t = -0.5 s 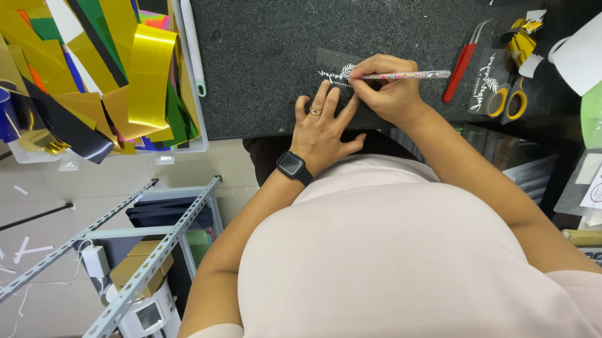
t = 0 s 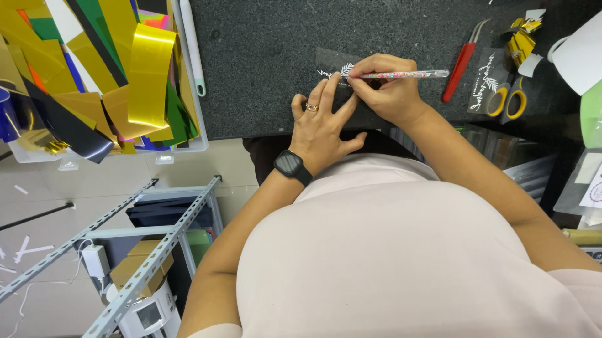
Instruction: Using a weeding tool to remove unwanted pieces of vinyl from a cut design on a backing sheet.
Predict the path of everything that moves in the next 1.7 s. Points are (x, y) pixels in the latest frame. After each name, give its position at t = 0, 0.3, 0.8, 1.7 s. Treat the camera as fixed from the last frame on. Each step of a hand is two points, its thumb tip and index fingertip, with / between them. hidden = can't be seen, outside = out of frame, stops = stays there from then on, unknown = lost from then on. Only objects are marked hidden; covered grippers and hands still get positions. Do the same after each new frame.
floral patterned weeding pen: (402, 74) (401, 72) (408, 61) (399, 68)
left hand: (364, 132)/(357, 91) (367, 135)/(359, 91) (351, 110)/(338, 84) (342, 99)/(341, 76)

